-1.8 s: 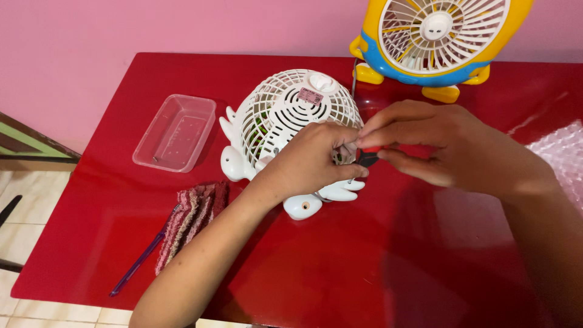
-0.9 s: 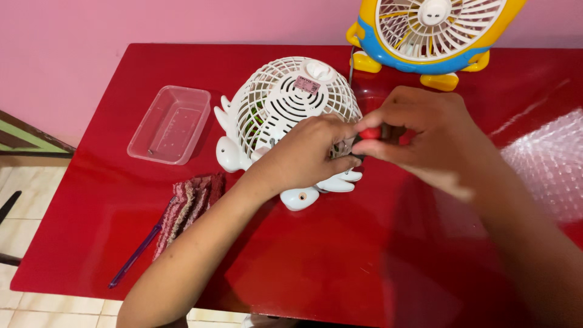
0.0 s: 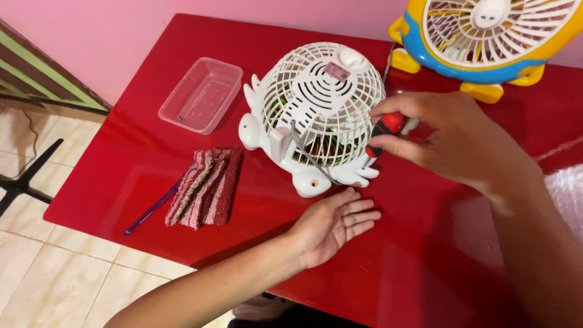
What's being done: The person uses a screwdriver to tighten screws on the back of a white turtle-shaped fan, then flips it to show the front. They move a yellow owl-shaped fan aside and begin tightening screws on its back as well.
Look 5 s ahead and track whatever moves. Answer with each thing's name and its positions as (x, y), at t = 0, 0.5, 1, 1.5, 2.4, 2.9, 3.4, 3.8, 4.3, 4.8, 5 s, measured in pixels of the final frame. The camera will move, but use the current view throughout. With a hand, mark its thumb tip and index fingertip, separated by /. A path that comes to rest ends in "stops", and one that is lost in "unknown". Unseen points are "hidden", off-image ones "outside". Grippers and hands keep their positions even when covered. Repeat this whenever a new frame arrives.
white turtle-shaped fan: (317, 114) (306, 115) (302, 110) (299, 112) (300, 105) (300, 108) (300, 107) (305, 108) stops
red and black screwdriver: (383, 135) (375, 129) (353, 145) (338, 152) (342, 143) (336, 143) (344, 145) (342, 147) (343, 144) (354, 142) (353, 147)
left hand: (350, 187)/(364, 192) (341, 172)/(357, 179) (324, 176)/(340, 181) stops
right hand: (374, 147)/(374, 112) (370, 139)/(367, 103) (351, 161)/(341, 126) (344, 163)/(324, 124) (353, 152)/(343, 125) (341, 153)/(338, 126) (347, 156)/(349, 124) (331, 163)/(334, 129) (332, 152)/(341, 120) (344, 150)/(360, 113) (362, 155)/(363, 119)

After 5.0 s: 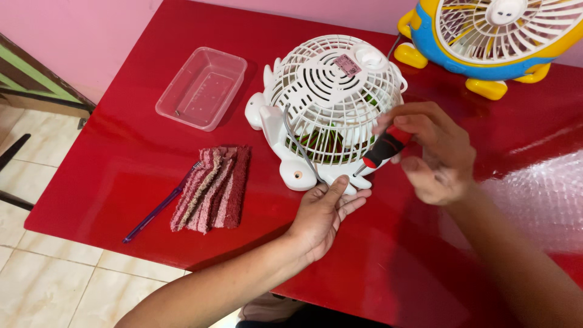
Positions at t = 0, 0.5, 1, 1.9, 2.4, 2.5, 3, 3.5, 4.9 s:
red and black screwdriver: (384, 149) (382, 144) (389, 143) (385, 151) (389, 144) (392, 147) (385, 145) (396, 127) (277, 75)
clear plastic container: (201, 88) (201, 88) (201, 88) (201, 88) (201, 88) (201, 88) (201, 88) (201, 88) (219, 95)
left hand: (341, 176)/(356, 179) (341, 178)/(356, 179) (340, 180)/(355, 181) (342, 179)/(358, 180) (343, 178)/(357, 180) (344, 178)/(357, 180) (343, 179)/(357, 182) (327, 186)/(343, 185) (186, 109)/(186, 109)
right hand: (392, 157)/(400, 120) (376, 154)/(393, 119) (373, 158)/(407, 112) (376, 158)/(392, 130) (392, 152)/(392, 119) (385, 155)/(394, 122) (395, 150)/(388, 126) (398, 136)/(405, 95) (289, 85)/(298, 46)

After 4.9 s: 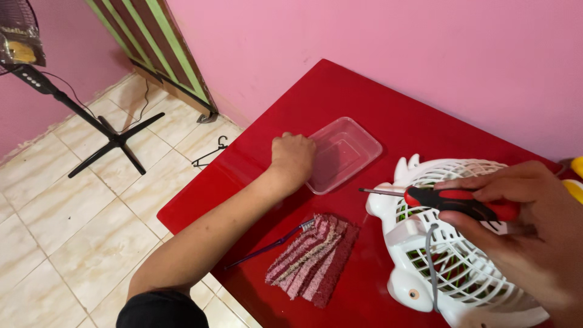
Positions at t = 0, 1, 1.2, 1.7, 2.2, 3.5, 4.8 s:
white turtle-shaped fan: (457, 241) (457, 241) (457, 241) (457, 241) (457, 241) (471, 232) (463, 235)
red and black screwdriver: (442, 200) (533, 237) (581, 274) outside outside outside outside
small metal screw: hidden (391, 218) (451, 257) outside outside outside outside
left hand: (303, 155)/(302, 154) (373, 214)/(361, 213) (412, 242)/(401, 236) outside/(522, 323) outside outside outside
right hand: (451, 214)/(485, 187) (556, 246)/outside outside outside outside outside outside

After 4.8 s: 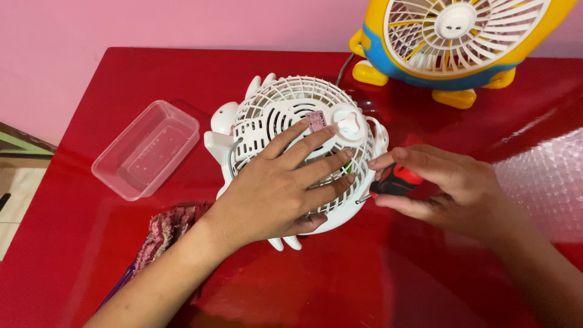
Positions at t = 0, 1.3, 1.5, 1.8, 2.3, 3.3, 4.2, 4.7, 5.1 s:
red and black screwdriver: (394, 182) (375, 204) (374, 198) (382, 203) (382, 199) (386, 206) (384, 201) (384, 204) (382, 199)
left hand: (317, 220)/(342, 190) (370, 223)/(372, 194) (374, 233)/(377, 178) (376, 220)/(382, 191) (370, 217)/(372, 186) (372, 216)/(377, 193) (371, 214)/(381, 187) (372, 216)/(374, 187) (380, 215)/(372, 183)
right hand: (379, 206)/(389, 145) (401, 223)/(384, 205) (390, 218)/(384, 185) (390, 235)/(385, 189) (370, 217)/(389, 189) (410, 241)/(394, 201) (398, 218)/(386, 190) (408, 226)/(386, 194) (400, 221)/(391, 189)

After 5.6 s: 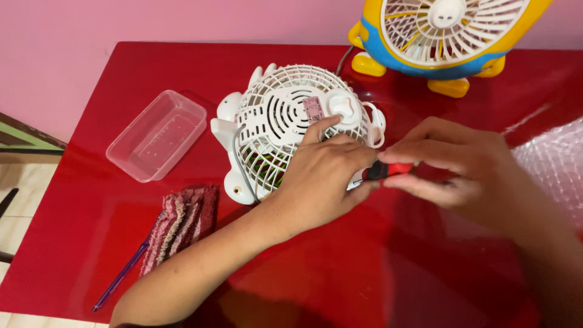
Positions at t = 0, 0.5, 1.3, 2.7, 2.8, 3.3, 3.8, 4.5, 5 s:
red and black screwdriver: (384, 169) (380, 174) (382, 166) (382, 162) (384, 154) (385, 164) (379, 169) (378, 163) (380, 159)
left hand: (367, 187)/(374, 166) (373, 189)/(372, 167) (372, 184)/(374, 142) (375, 179)/(375, 146) (375, 176)/(376, 142) (376, 182)/(371, 157) (371, 184)/(372, 162) (368, 183)/(368, 165) (365, 178)/(377, 152)
right hand: (395, 190)/(387, 153) (401, 191)/(380, 159) (403, 198)/(382, 153) (386, 181)/(387, 149) (380, 170)/(401, 149) (380, 190)/(398, 155) (381, 191)/(381, 155) (383, 185)/(379, 152) (368, 174)/(396, 155)

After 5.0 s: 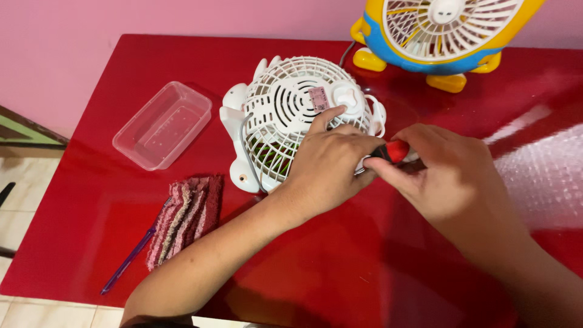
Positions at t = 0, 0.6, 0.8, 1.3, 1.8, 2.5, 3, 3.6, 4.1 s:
white turtle-shaped fan: (302, 124) (299, 120) (298, 119) (304, 128) (305, 130) (302, 136) (303, 132) (306, 125) (303, 123)
red and black screwdriver: (386, 153) (381, 158) (378, 154) (390, 154) (397, 155) (452, 153) (436, 165) (444, 162) (444, 160)
left hand: (370, 174)/(383, 148) (373, 173)/(377, 154) (373, 173)/(378, 152) (374, 176)/(379, 155) (365, 181)/(381, 147) (351, 196)/(368, 163) (324, 180)/(359, 149) (328, 185)/(343, 159) (317, 175)/(329, 157)
right hand: (374, 168)/(403, 150) (406, 167)/(393, 143) (394, 164)/(392, 136) (387, 169)/(391, 140) (390, 176)/(390, 131) (468, 149)/(481, 135) (441, 175)/(461, 166) (451, 166)/(461, 155) (453, 164)/(460, 153)

